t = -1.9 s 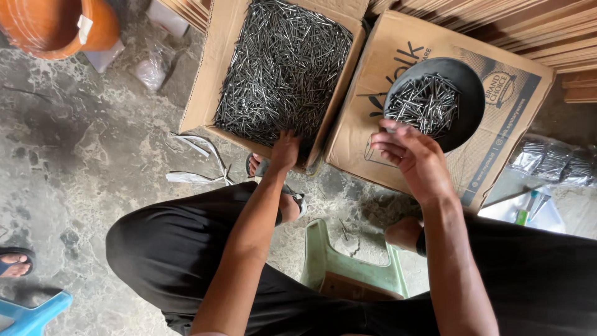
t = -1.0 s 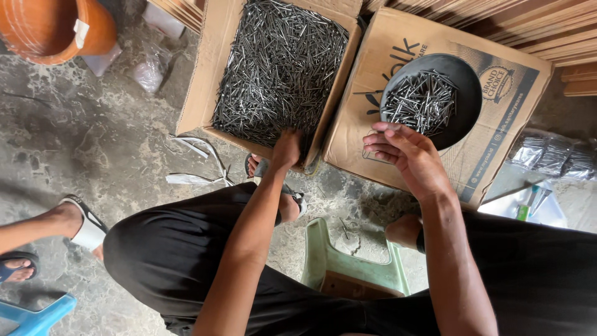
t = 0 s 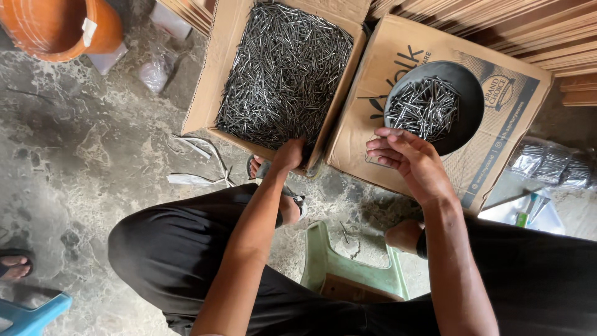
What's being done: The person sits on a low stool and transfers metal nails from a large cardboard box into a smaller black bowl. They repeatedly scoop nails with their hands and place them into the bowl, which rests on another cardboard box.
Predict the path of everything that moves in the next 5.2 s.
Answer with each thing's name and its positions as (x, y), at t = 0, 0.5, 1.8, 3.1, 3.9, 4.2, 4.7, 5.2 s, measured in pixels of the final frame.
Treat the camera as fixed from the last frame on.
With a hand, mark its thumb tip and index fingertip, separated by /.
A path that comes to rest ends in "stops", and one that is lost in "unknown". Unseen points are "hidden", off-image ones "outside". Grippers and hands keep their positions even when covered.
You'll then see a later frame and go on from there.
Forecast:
small bunch of metal nails: hidden hidden (317, 112) (429, 121) hidden hidden hidden hidden
left hand: (301, 149)/(308, 142) (302, 150)/(302, 150) (316, 109)/(318, 107) (309, 93)/(303, 80) (296, 153)/(299, 151) (296, 150)/(297, 149) (296, 151)/(297, 152) (300, 143)/(300, 141)
right hand: (389, 136)/(377, 131) (390, 137)/(377, 131) (389, 137)/(382, 127) (448, 117)/(425, 112) (403, 131)/(389, 123) (403, 131)/(388, 125) (400, 132)/(385, 126) (399, 135)/(384, 129)

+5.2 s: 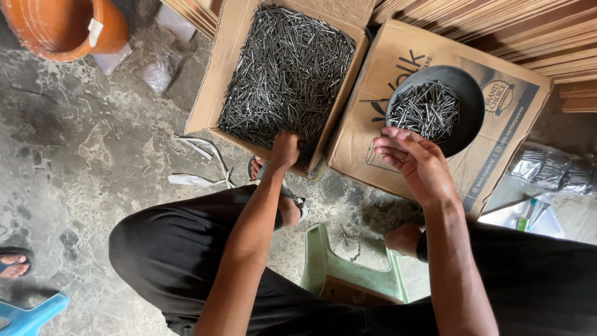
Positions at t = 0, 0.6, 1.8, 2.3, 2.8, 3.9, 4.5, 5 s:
small bunch of metal nails: hidden hidden hidden hidden (301, 126) (435, 125) hidden hidden
left hand: (302, 144)/(302, 143) (310, 121)/(310, 117) (292, 146)/(297, 138) (299, 140)/(300, 137) (305, 128)/(303, 128) (432, 136)/(443, 108) (312, 121)/(312, 109) (315, 122)/(316, 114)
right hand: (401, 136)/(386, 130) (399, 137)/(385, 130) (393, 135)/(376, 131) (389, 135)/(374, 131) (389, 136)/(373, 132) (452, 122)/(430, 125) (366, 143)/(357, 136) (348, 152)/(341, 145)

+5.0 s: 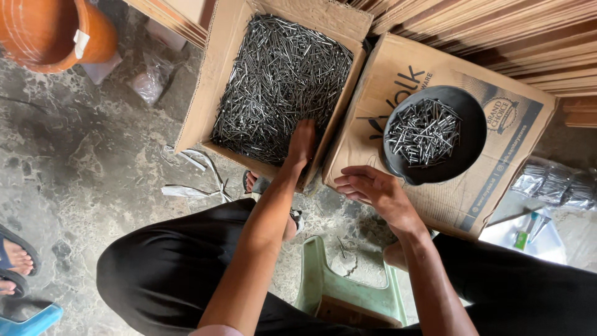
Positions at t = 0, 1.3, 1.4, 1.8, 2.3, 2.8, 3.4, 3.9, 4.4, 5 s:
small bunch of metal nails: hidden hidden hidden hidden hidden (291, 136) (397, 147) hidden hidden hidden
left hand: (313, 133)/(313, 125) (412, 150)/(432, 134) (352, 114)/(364, 98) (294, 148)/(295, 140) (299, 145)/(303, 131) (300, 144)/(302, 141) (389, 160)/(398, 153) (334, 103)/(336, 91) (309, 135)/(320, 117) (305, 144)/(307, 134)
right hand: (347, 180)/(339, 171) (489, 152)/(441, 137) (489, 153)/(435, 137) (388, 166)/(379, 150) (359, 135)/(361, 137) (420, 150)/(424, 145) (408, 152)/(399, 138) (491, 157)/(439, 138) (489, 155)/(414, 128) (461, 152)/(408, 138)

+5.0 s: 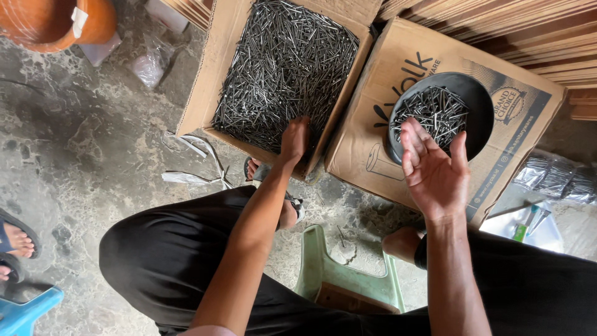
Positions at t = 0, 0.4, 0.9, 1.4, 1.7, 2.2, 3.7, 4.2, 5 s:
small bunch of metal nails: hidden (293, 120) (295, 110) (404, 139) (435, 140) hidden hidden hidden hidden
left hand: (307, 131)/(309, 122) (298, 120)/(297, 117) (298, 112)/(297, 104) (406, 136)/(414, 123) (423, 145)/(442, 126) (293, 129)/(296, 106) (396, 147)/(401, 134) (427, 164)/(466, 144) (309, 139)/(318, 116)
right hand: (466, 136)/(413, 122) (442, 138)/(400, 128) (420, 143)/(389, 132) (429, 133)/(400, 126) (456, 137)/(433, 135) (422, 138)/(399, 130) (413, 138)/(385, 133) (453, 137)/(419, 126) (437, 135)/(434, 120)

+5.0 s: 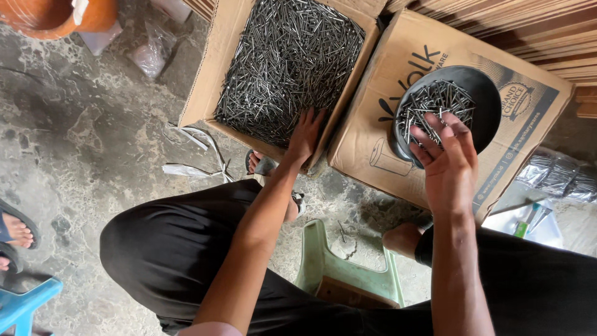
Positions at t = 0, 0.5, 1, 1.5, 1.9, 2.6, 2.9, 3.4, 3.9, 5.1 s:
small bunch of metal nails: hidden hidden (295, 112) (359, 100) (437, 136) hidden hidden hidden hidden hidden
left hand: (313, 133)/(323, 110) (309, 130)/(314, 129) (299, 115)/(300, 115) (361, 104)/(363, 96) (433, 153)/(445, 141) (306, 128)/(304, 116) (314, 117)/(316, 96) (312, 124)/(314, 109) (304, 122)/(305, 118) (382, 131)/(389, 122)
right hand: (448, 130)/(445, 116) (426, 136)/(423, 125) (412, 140)/(410, 131) (411, 137)/(411, 120) (451, 130)/(424, 124) (433, 130)/(411, 123) (392, 146)/(380, 136) (388, 149)/(376, 142) (390, 150)/(379, 143) (412, 137)/(403, 124)

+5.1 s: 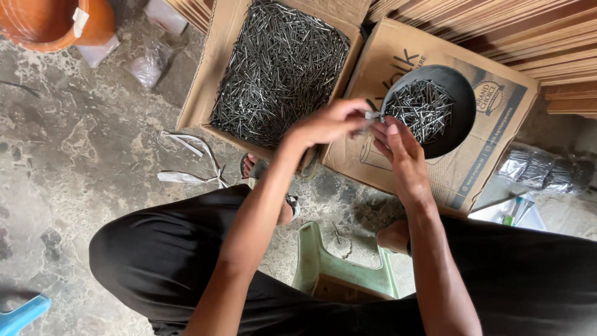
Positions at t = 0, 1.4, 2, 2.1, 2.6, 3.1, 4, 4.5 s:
small bunch of metal nails: hidden hidden (293, 107) (309, 103) (399, 129) (429, 128) hidden hidden
left hand: (366, 125)/(373, 117) (297, 144)/(301, 137) (294, 105)/(294, 106) (311, 98)/(310, 98) (406, 126)/(413, 115) (309, 94)/(310, 86) (305, 125)/(307, 123) (294, 126)/(295, 127)
right hand: (392, 126)/(384, 118) (420, 121)/(399, 114) (401, 127)/(389, 121) (397, 127)/(388, 120) (414, 122)/(392, 123) (441, 121)/(422, 113) (385, 135)/(373, 127) (374, 142)/(368, 136)

